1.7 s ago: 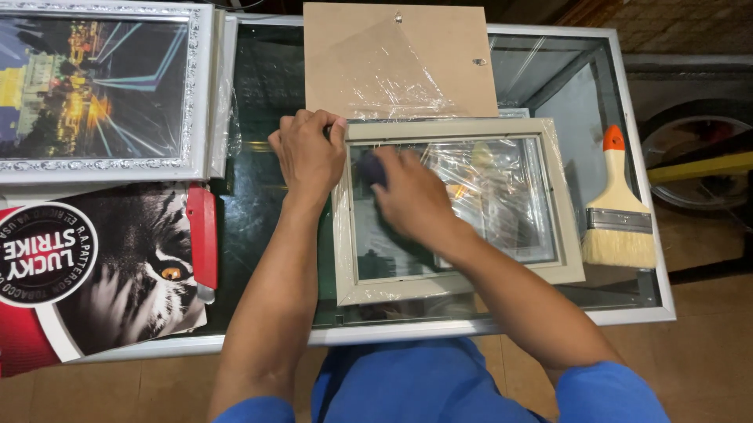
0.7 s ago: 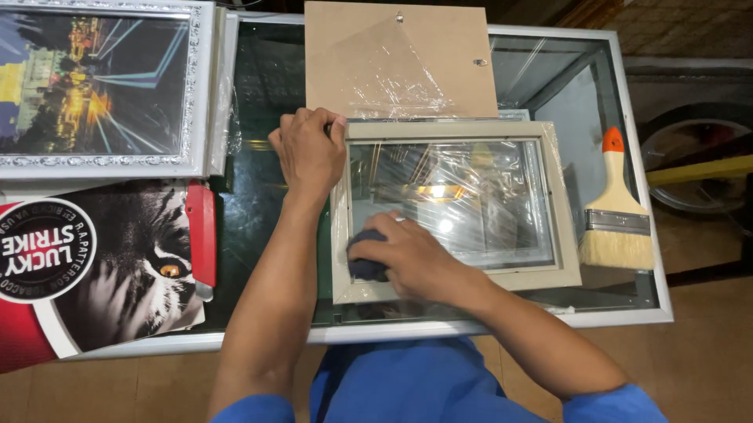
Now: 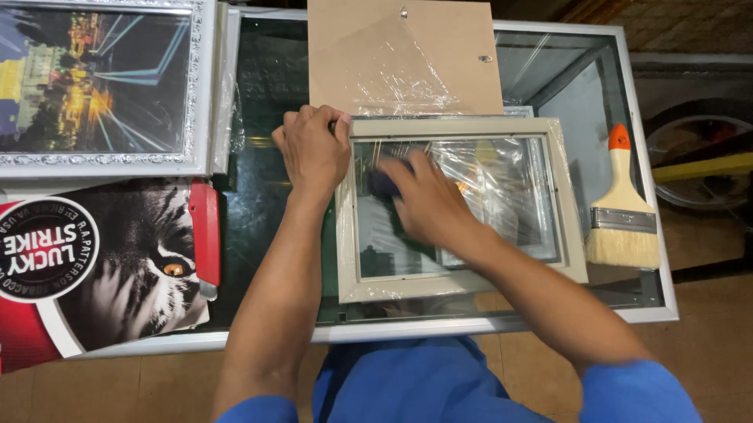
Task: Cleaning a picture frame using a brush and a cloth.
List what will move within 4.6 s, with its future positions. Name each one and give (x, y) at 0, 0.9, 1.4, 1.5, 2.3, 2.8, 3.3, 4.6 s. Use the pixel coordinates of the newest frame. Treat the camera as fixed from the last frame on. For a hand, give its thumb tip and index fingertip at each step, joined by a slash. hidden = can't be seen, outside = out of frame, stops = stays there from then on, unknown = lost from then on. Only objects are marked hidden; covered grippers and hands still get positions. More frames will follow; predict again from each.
dark blue cloth: (385, 180) (409, 155) (445, 200) (450, 165) (476, 166) (502, 250) (389, 242) (439, 171)
left hand: (347, 118)/(342, 124) (347, 119)/(342, 126) (346, 117)/(341, 124) (346, 119)/(341, 125) (351, 123)/(344, 124) (354, 124)/(345, 125) (353, 121)/(344, 121) (355, 133)/(345, 114)
right hand: (401, 203)/(383, 168) (428, 174)/(410, 141) (471, 220)/(446, 186) (468, 185)/(448, 149) (500, 187)/(472, 151) (523, 274)/(498, 238) (414, 266)/(379, 231) (440, 193)/(449, 165)

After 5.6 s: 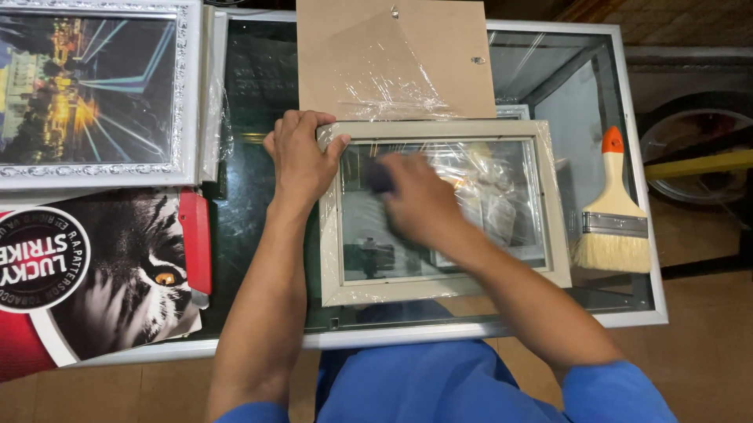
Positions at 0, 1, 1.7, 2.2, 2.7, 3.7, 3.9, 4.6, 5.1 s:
dark blue cloth: (379, 176) (518, 159) (518, 159) (431, 166) (362, 166) (470, 164) (493, 166) (511, 169) (394, 172)
right hand: (387, 199)/(382, 162) (514, 176)/(531, 145) (513, 173)/(532, 144) (436, 186)/(439, 153) (370, 185)/(363, 149) (477, 187)/(471, 149) (493, 188)/(499, 154) (509, 191)/(522, 156) (408, 193)/(401, 155)

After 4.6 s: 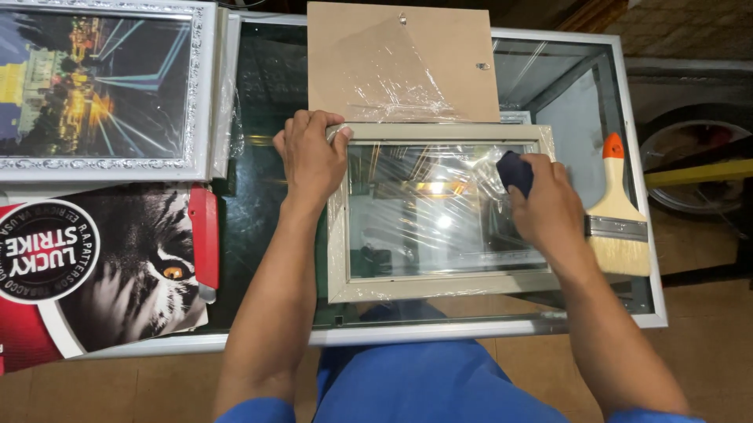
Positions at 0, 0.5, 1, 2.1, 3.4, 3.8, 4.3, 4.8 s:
dark blue cloth: (514, 173) (400, 173) (393, 191) (436, 179) (384, 206) (486, 180) (474, 182) (355, 214)
right hand: (512, 193)/(525, 160) (413, 194)/(407, 157) (400, 213)/(399, 177) (443, 202)/(443, 165) (396, 228)/(388, 191) (488, 204)/(494, 168) (478, 206)/(480, 169) (371, 237)/(354, 195)

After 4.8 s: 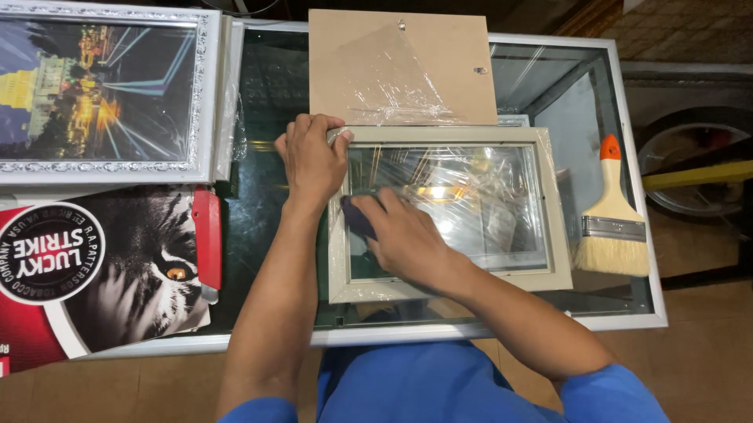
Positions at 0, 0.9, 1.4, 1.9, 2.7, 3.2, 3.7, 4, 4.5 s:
dark blue cloth: (358, 216) (428, 165) (478, 238) (445, 189) (375, 240) (455, 157) (396, 158) (387, 169) (533, 177)
left hand: (349, 137)/(340, 128) (348, 136)/(340, 128) (349, 135)/(340, 128) (349, 136)/(339, 129) (351, 138)/(341, 129) (436, 176)/(424, 141) (406, 180)/(389, 131) (387, 191)/(371, 151) (525, 192)/(522, 165)
right hand: (374, 238)/(357, 198) (436, 183)/(433, 150) (497, 268)/(475, 226) (461, 215)/(443, 172) (403, 260)/(369, 224) (453, 168)/(467, 125) (502, 171)/(511, 129) (518, 158)/(528, 133) (554, 148)/(534, 127)

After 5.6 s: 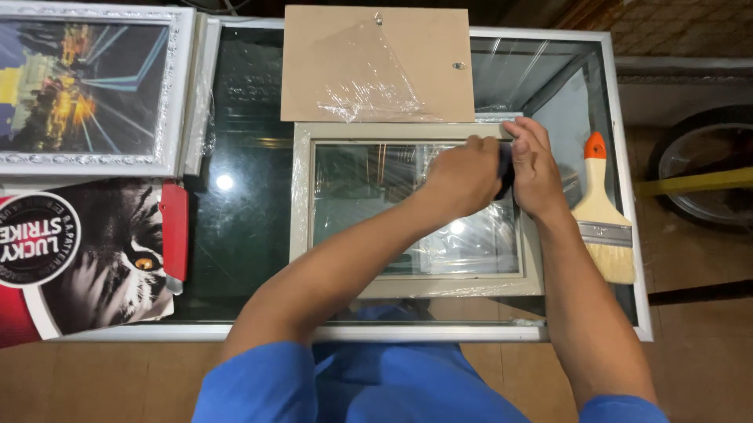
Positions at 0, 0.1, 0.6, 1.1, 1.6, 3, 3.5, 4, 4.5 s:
dark blue cloth: (504, 169) (475, 169) (390, 169) (479, 181) (417, 174) (433, 179) (479, 164) (365, 176) (505, 181)
left hand: (495, 182)/(482, 154) (466, 186)/(452, 157) (383, 182)/(364, 160) (467, 192)/(454, 168) (411, 188)/(393, 165) (430, 196)/(413, 174) (472, 174)/(459, 158) (357, 193)/(335, 172) (494, 188)/(481, 170)

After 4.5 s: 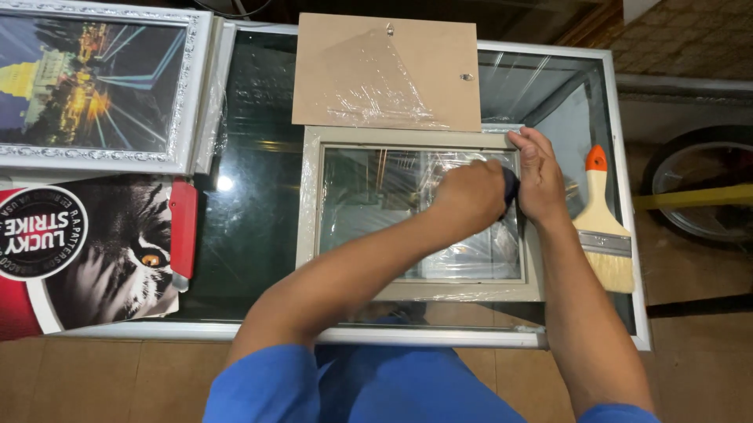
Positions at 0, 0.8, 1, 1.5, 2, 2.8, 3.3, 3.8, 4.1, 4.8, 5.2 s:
dark blue cloth: (508, 187) (480, 251) (492, 261) (393, 256) (435, 240) (444, 205) (470, 193) (381, 187) (464, 180) (447, 178) (426, 192)
left hand: (497, 193)/(485, 176) (469, 238)/(483, 227) (486, 243)/(502, 243) (384, 235)/(403, 239) (427, 223)/(439, 222) (437, 222)/(432, 199) (459, 206)/(455, 180) (373, 202)/(356, 174) (454, 191)/(444, 168) (441, 193)/(431, 175) (423, 211)/(407, 188)

